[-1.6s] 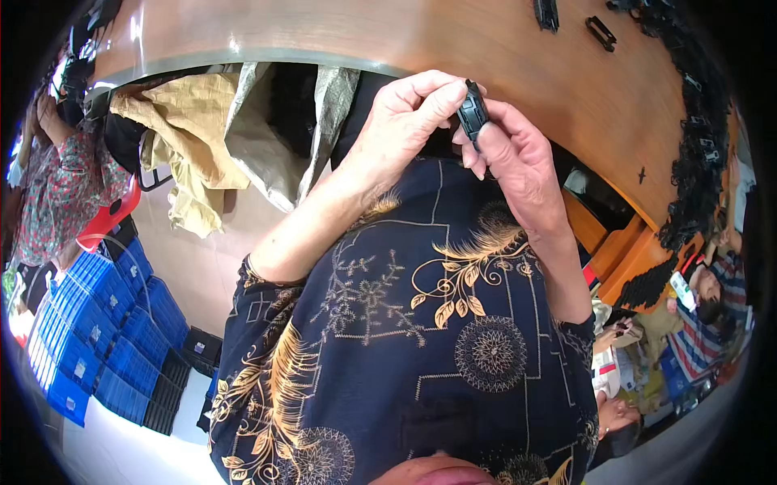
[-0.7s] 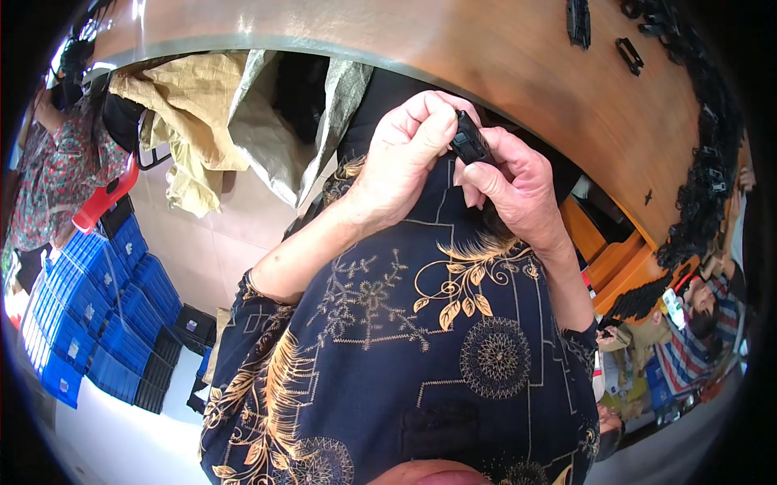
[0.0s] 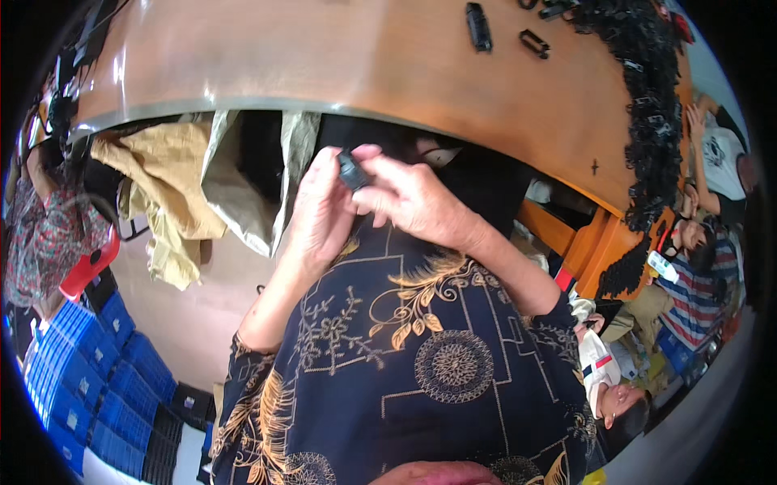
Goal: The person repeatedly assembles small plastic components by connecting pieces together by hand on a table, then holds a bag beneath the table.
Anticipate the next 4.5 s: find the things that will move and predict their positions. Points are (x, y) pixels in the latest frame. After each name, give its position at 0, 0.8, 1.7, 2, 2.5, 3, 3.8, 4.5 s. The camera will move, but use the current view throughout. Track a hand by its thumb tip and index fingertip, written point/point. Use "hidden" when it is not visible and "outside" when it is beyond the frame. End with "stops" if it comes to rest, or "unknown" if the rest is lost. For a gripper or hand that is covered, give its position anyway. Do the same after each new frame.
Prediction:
black plastic buckle assembly: (351, 170) hidden (266, 183) hidden hidden hidden hidden hidden
black plastic oblong frame: (478, 27) (478, 27) (514, 70) (508, 68) (508, 68) (506, 67) (478, 93) (502, 95)
small black plastic insert: (534, 44) (534, 44) hidden hidden (572, 38) (567, 45) (487, 84) (515, 87)
left hand: (322, 155)/(348, 157) (262, 143)/(258, 128) (264, 197)/(262, 171) (239, 171)/(238, 152) (448, 85)/(465, 66) (497, 74)/(499, 53) (473, 59)/(501, 83) outside
right hand: (358, 196)/(351, 165) (543, 68)/(549, 39) (520, 85)/(530, 78) (590, 46)/(602, 39) (576, 42)/(580, 37) (562, 59)/(566, 52) (507, 119)/(494, 97) (513, 107)/(517, 88)

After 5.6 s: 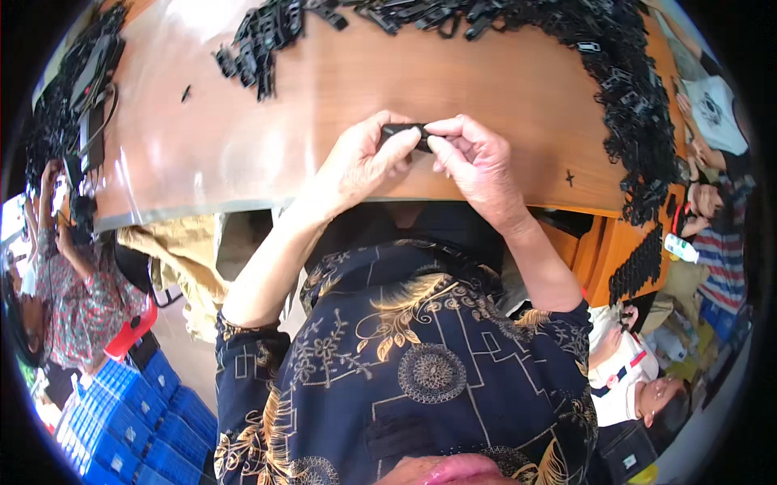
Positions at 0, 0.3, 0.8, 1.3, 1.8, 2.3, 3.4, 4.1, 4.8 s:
black plastic oblong frame: (410, 135) (434, 135) (431, 130) (387, 124) (380, 142) hidden (401, 159) hidden hidden
black plastic lever piece: (401, 132) (427, 133) (431, 129) (388, 124) (381, 142) hidden (400, 159) hidden hidden
black plastic oblong frame: hidden hidden hidden hidden hidden (475, 28) (428, 97) (423, 102) (446, 107)
small black plastic insert: hidden hidden hidden hidden (524, 94) (517, 79) (452, 88) (424, 99) (441, 106)
left hand: (416, 138)/(416, 136) (450, 147)/(441, 138) (433, 118)/(440, 130) (382, 91)/(385, 105) (384, 89)/(394, 102) (473, 46)/(460, 38) (424, 109)/(417, 83) (427, 106)/(412, 92) (348, 36)/(343, 26)
right hand: (431, 143)/(428, 132) (464, 140)/(460, 124) (487, 143)/(493, 127) (588, 122)/(601, 112) (591, 66)/(578, 58) (521, 87)/(531, 73) (462, 98)/(456, 91) (431, 124)/(429, 97) (444, 117)/(446, 100)

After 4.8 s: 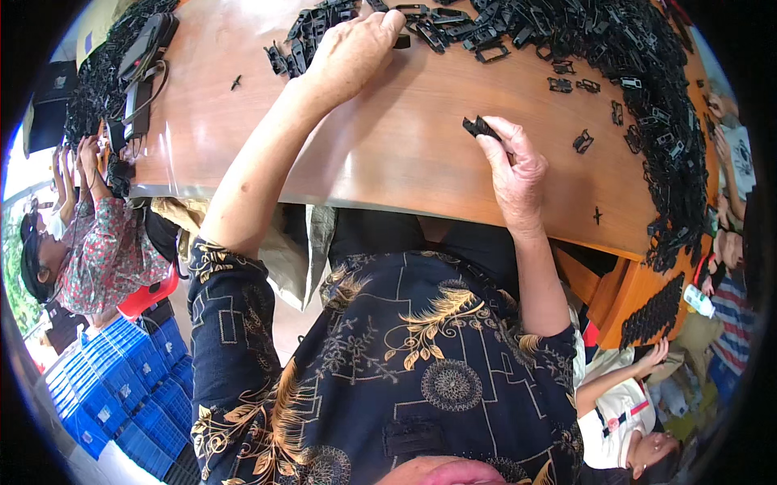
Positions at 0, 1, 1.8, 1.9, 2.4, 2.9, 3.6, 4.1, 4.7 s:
black plastic oblong frame: (483, 130) (450, 142) (450, 157) (437, 162) (271, 247) hidden hidden hidden hidden
black plastic lever piece: hidden (429, 133) (442, 156) (429, 162) (271, 247) hidden hidden hidden hidden
small black plastic insert: (583, 142) (583, 142) (583, 142) (583, 142) (582, 142) (535, 125) (490, 119) (447, 123) (448, 125)
black plastic oblong frame: hidden hidden hidden hidden hidden hidden (423, 89) (438, 121) (453, 127)
left hand: (395, 49)/(391, 38) (434, 138)/(436, 117) (466, 171)/(454, 122) (456, 176)/(443, 128) (281, 244)/(275, 239) (338, 129)/(340, 113) (437, 92)/(426, 78) (442, 138)/(442, 110) (430, 95)/(427, 85)
right hand: (481, 139)/(484, 123) (455, 146)/(457, 139) (473, 157)/(472, 148) (462, 162)/(462, 152) (596, 151)/(587, 128) (538, 138)/(543, 122) (495, 133)/(497, 130) (460, 133)/(459, 128) (455, 137)/(456, 117)

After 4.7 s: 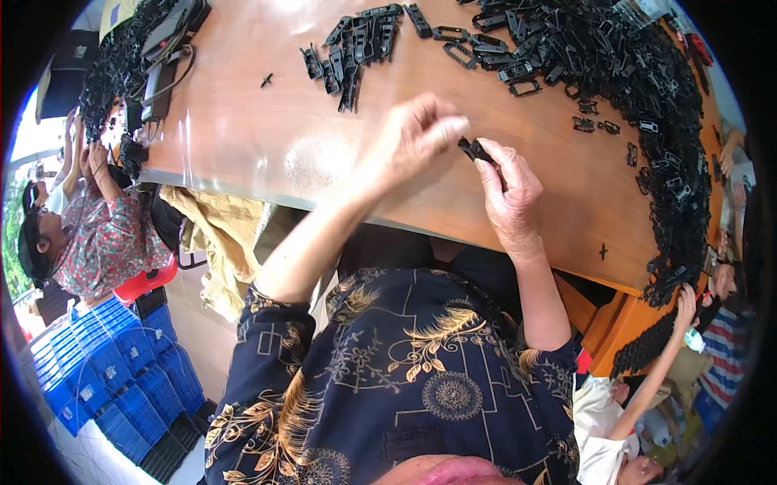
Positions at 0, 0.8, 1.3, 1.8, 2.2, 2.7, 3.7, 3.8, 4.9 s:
black plastic oblong frame: (476, 152) (475, 141) (461, 145) (464, 160) (490, 151) hidden hidden hidden hidden
black plastic lever piece: hidden (433, 92) (448, 132) (458, 154) (482, 147) hidden hidden hidden hidden
small black plastic insert: (584, 124) (584, 124) (584, 124) (584, 124) (584, 124) (577, 117) (489, 151) (488, 151) (432, 195)
black plastic oblong frame: hidden (522, 83) (522, 83) (522, 83) (522, 83) (523, 85) (483, 157) (482, 157) (440, 194)
left hand: (457, 117)/(455, 107) (437, 88)/(442, 68) (444, 131)/(460, 113) (477, 167)/(482, 136) (512, 161)/(502, 119) (510, 92)/(507, 83) (466, 153)/(474, 129) (466, 153)/(474, 129) (444, 198)/(438, 179)
right hand: (476, 161)/(480, 143) (483, 147)/(481, 135) (473, 149)/(470, 139) (481, 167)/(477, 155) (510, 157)/(508, 152) (566, 118)/(577, 113) (502, 149)/(506, 147) (502, 149)/(506, 148) (460, 195)/(446, 178)

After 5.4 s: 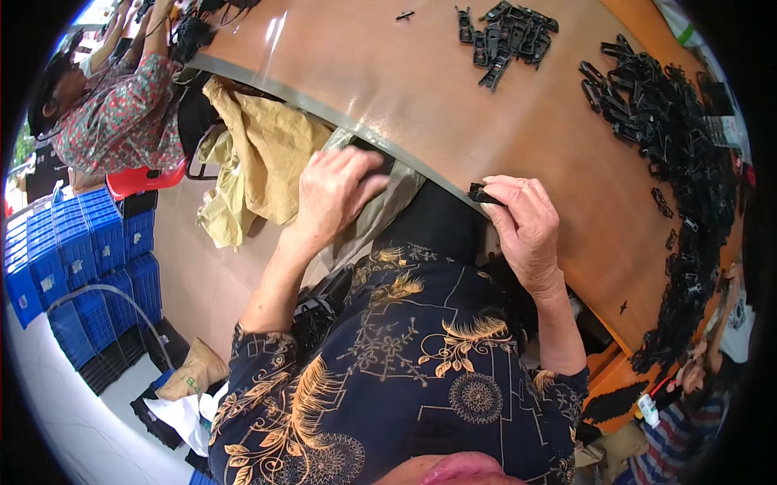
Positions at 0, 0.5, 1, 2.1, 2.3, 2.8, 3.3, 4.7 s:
small black plastic insert: (482, 193) (510, 201) hidden hidden hidden hidden hidden hidden
black plastic oblong frame: (484, 194) (511, 204) (521, 175) (538, 203) (536, 200) (533, 192) (542, 186) hidden
black plastic lever piece: hidden (449, 26) (509, 147) (523, 188) (518, 185) (517, 182) (525, 179) hidden
left hand: (381, 179)/(376, 162) (436, 33)/(445, 20) (509, 164)/(528, 117) (512, 204)/(536, 162) (511, 210)/(529, 164) (522, 198)/(529, 177) (534, 198)/(543, 172) (562, 96)/(559, 87)
right hand: (487, 205)/(490, 189) (511, 208)/(510, 196) (519, 179)/(509, 167) (531, 204)/(528, 201) (533, 202)/(531, 199) (531, 204)/(534, 202) (544, 202)/(544, 194) (634, 192)/(635, 189)

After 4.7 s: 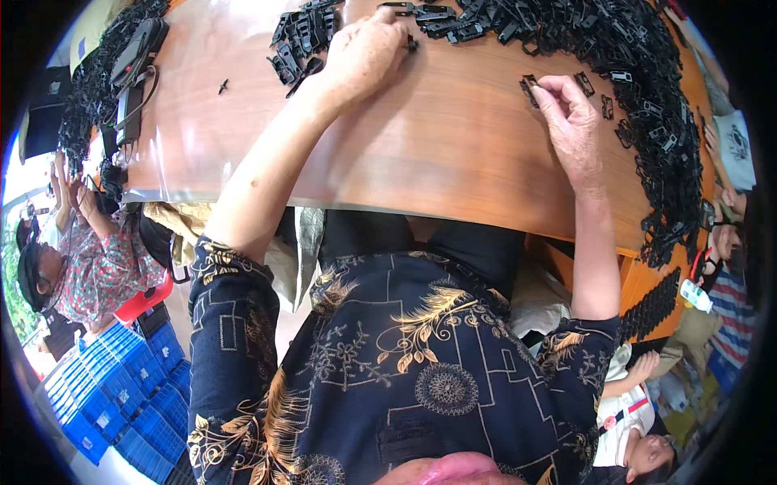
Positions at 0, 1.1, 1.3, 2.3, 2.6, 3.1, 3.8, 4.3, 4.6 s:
small black plastic insert: (531, 90) (447, 88) (438, 97) (406, 128) hidden hidden hidden hidden hidden
black plastic oblong frame: (396, 10) (444, 94) (434, 102) (410, 130) (381, 119) (394, 142) (361, 195) (270, 242) hidden
black plastic lever piece: hidden hidden hidden hidden (360, 103) (375, 134) (350, 198) (270, 242) hidden
left hand: (400, 48)/(394, 42) (436, 133)/(423, 112) (428, 120)/(415, 91) (323, 93)/(316, 82) (357, 127)/(345, 82) (381, 155)/(368, 120) (373, 200)/(373, 195) (287, 239)/(280, 239) (278, 231)/(267, 221)
right hand: (534, 89)/(534, 85) (452, 92)/(463, 90) (447, 94)/(449, 88) (424, 130)/(415, 123) (403, 115)/(390, 112) (404, 143)/(401, 139) (385, 191)/(382, 177) (566, 92)/(575, 85) (577, 89)/(580, 83)

